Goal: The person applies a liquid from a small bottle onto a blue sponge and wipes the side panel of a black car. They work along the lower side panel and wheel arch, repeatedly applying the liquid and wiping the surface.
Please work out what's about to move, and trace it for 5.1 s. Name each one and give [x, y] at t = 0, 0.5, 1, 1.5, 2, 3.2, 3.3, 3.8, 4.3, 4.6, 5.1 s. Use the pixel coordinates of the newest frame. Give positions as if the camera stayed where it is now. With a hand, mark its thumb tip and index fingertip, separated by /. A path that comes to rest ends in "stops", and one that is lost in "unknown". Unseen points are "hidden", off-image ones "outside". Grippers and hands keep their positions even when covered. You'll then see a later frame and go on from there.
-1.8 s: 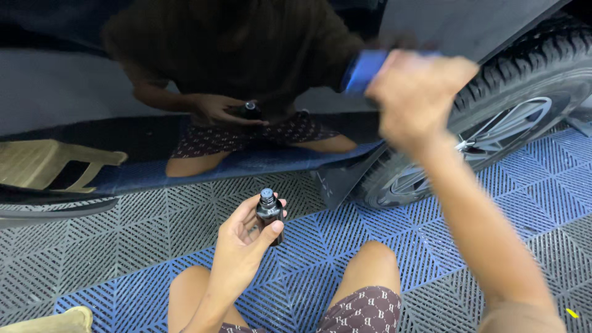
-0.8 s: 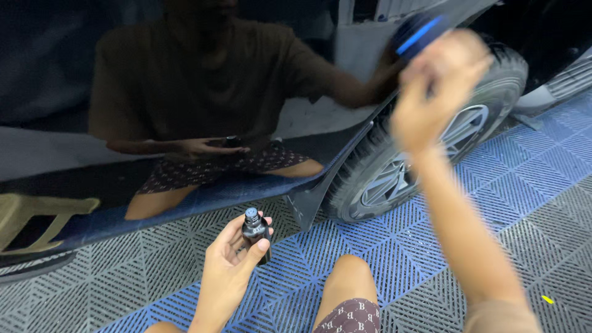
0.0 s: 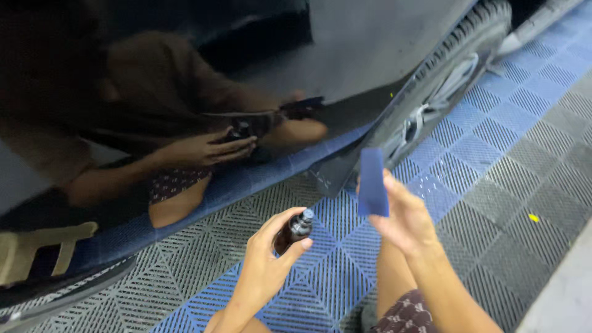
small dark glass bottle: [292, 232] [356, 202] [442, 162] [486, 116] [490, 107] [485, 113] [492, 112] [505, 101] [521, 82] [522, 75] [523, 77]
blue cloth-covered applicator sponge: [372, 182] [396, 215] [472, 179] [514, 117] [507, 99] [505, 97] [509, 93] [519, 97] [502, 101] [504, 97] [498, 91]
left hand: [308, 244]/[301, 214] [375, 211]/[366, 181] [468, 174]/[460, 159] [511, 120]/[496, 112] [509, 102]/[498, 105] [499, 105]/[491, 105] [505, 102]/[497, 105] [521, 91]/[511, 95] [520, 95]/[519, 64] [522, 82]/[520, 57] [527, 86]/[523, 61]
right hand: [389, 181]/[371, 171] [407, 205]/[386, 201] [477, 164]/[450, 167] [522, 122]/[509, 102] [516, 100]/[501, 83] [521, 99]/[510, 74] [521, 96]/[515, 71] [527, 89]/[503, 94] [510, 96]/[496, 94] [512, 93]/[499, 89] [506, 87]/[492, 85]

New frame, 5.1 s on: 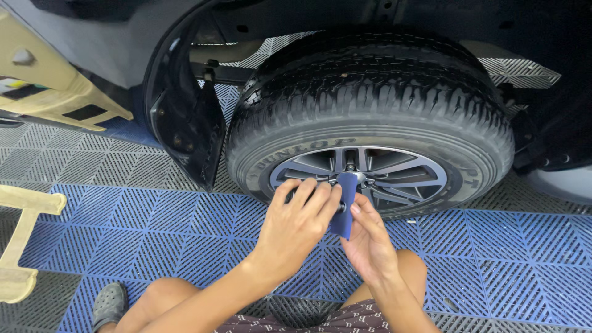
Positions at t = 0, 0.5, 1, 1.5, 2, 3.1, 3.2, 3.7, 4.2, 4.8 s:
small dark glass bottle: [319, 202] [318, 191] [318, 198] [316, 206] [310, 201] [316, 196] [321, 196] [361, 173] [334, 164] [277, 166]
blue cloth-covered applicator sponge: [343, 205] [341, 218] [341, 214] [341, 206] [333, 217] [339, 215] [349, 211] outside outside outside
left hand: [322, 216]/[334, 184] [320, 206]/[330, 172] [321, 212]/[332, 182] [322, 221]/[330, 191] [313, 215]/[322, 184] [301, 210]/[323, 180] [316, 209]/[332, 177] [375, 188]/[376, 148] [349, 178]/[348, 139] [291, 177]/[287, 141]
right hand: [355, 208]/[349, 195] [352, 219]/[347, 205] [353, 215]/[345, 203] [352, 206]/[345, 194] [344, 217]/[336, 205] [350, 216]/[343, 204] [359, 213]/[352, 200] outside outside outside

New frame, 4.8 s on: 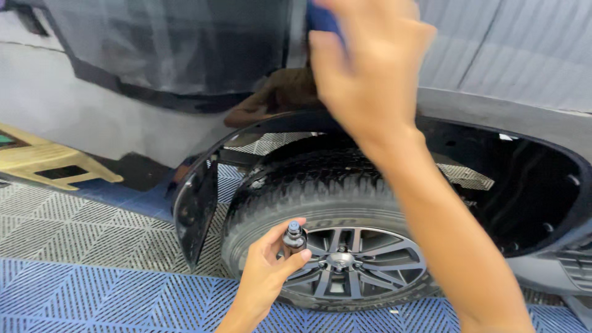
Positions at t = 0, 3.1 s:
small dark glass bottle: [295, 244] [272, 292]
blue cloth-covered applicator sponge: [326, 17] [154, 38]
left hand: [309, 254]/[304, 222] [276, 316]/[312, 285]
right hand: [336, 54]/[334, 20] [213, 62]/[193, 47]

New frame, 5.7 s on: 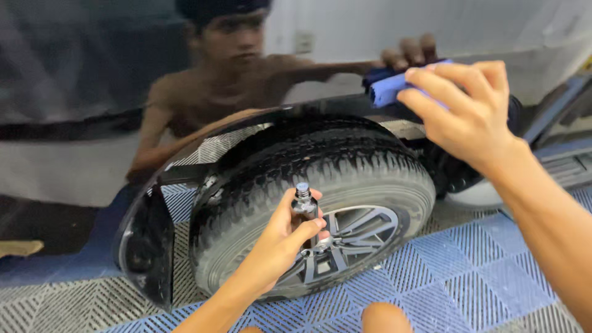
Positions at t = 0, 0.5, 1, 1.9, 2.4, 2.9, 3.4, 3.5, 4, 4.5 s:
small dark glass bottle: [304, 211] [347, 205] [394, 190] [443, 180] [472, 181] [481, 182] [494, 183] [496, 183] [494, 182] [492, 187]
blue cloth-covered applicator sponge: [407, 85] [450, 25] [490, 24] [544, 23] [557, 43] [586, 65] [575, 70] outside outside [548, 113]
left hand: [319, 224]/[318, 199] [361, 212]/[360, 192] [410, 194]/[402, 175] [458, 181]/[443, 164] [487, 182]/[472, 165] [496, 183]/[480, 167] [510, 183]/[492, 168] [511, 183]/[494, 168] [508, 184]/[493, 169] [507, 189]/[493, 174]
right hand: [420, 88]/[408, 86] [479, 58]/[471, 56] [534, 37]/[530, 28] [555, 65]/[551, 63] [564, 79]/[565, 78] [591, 81]/outside [580, 81]/[583, 81] outside outside [553, 129]/[552, 121]

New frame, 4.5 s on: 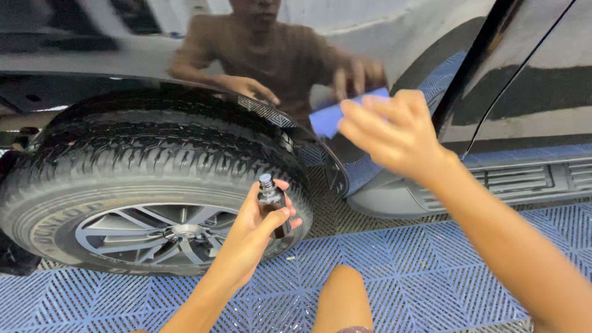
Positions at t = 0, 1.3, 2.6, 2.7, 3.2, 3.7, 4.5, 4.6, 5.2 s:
small dark glass bottle: [272, 203] [304, 199] [322, 212] [325, 214] [341, 212] [344, 217] [348, 216] [349, 217] [355, 229]
blue cloth-covered applicator sponge: [348, 112] [462, 12] [451, 89] [412, 149] [363, 233] [361, 235] [361, 245] [362, 245] [372, 233]
left hand: [286, 209]/[286, 186] [318, 204]/[318, 186] [335, 217]/[335, 192] [338, 224]/[336, 192] [334, 221]/[352, 196] [345, 232]/[359, 204] [348, 231]/[363, 203] [348, 232]/[363, 205] [358, 245]/[369, 219]
right hand: [360, 135]/[347, 125] [487, 49]/[478, 52] [441, 106]/[452, 99] [404, 158]/[414, 149] [373, 235]/[367, 221] [372, 237]/[367, 224] [371, 246]/[366, 234] [371, 246]/[366, 233] [383, 235]/[376, 223]

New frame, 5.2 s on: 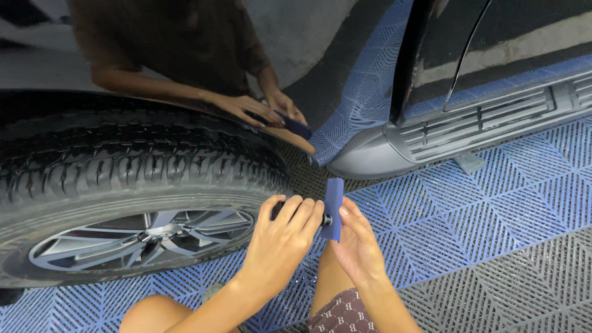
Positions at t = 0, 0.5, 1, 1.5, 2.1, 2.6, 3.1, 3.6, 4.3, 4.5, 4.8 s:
small dark glass bottle: [302, 215] [299, 204] [309, 211] [322, 226] [306, 225] [296, 225] [296, 217] [297, 217] [289, 217] [292, 215] [295, 213]
blue cloth-covered applicator sponge: [332, 209] [327, 221] [336, 218] [414, 60] [394, 131] [334, 169] [327, 166] [324, 162] [395, 85] [342, 124] [404, 61]
left hand: [308, 232]/[316, 201] [301, 221]/[313, 187] [306, 222]/[317, 195] [335, 240]/[337, 215] [317, 240]/[319, 215] [307, 240]/[310, 215] [306, 233]/[308, 207] [308, 232]/[309, 205] [303, 234]/[302, 204] [305, 231]/[305, 201] [307, 230]/[306, 200]
right hand: [344, 210]/[336, 196] [337, 220]/[331, 207] [347, 219]/[341, 205] [404, 79]/[420, 62] [386, 126]/[399, 116] [331, 157]/[340, 154] [330, 160]/[338, 157] [325, 160]/[333, 157] [376, 108]/[386, 101] [343, 130]/[351, 124] [379, 83]/[392, 74]

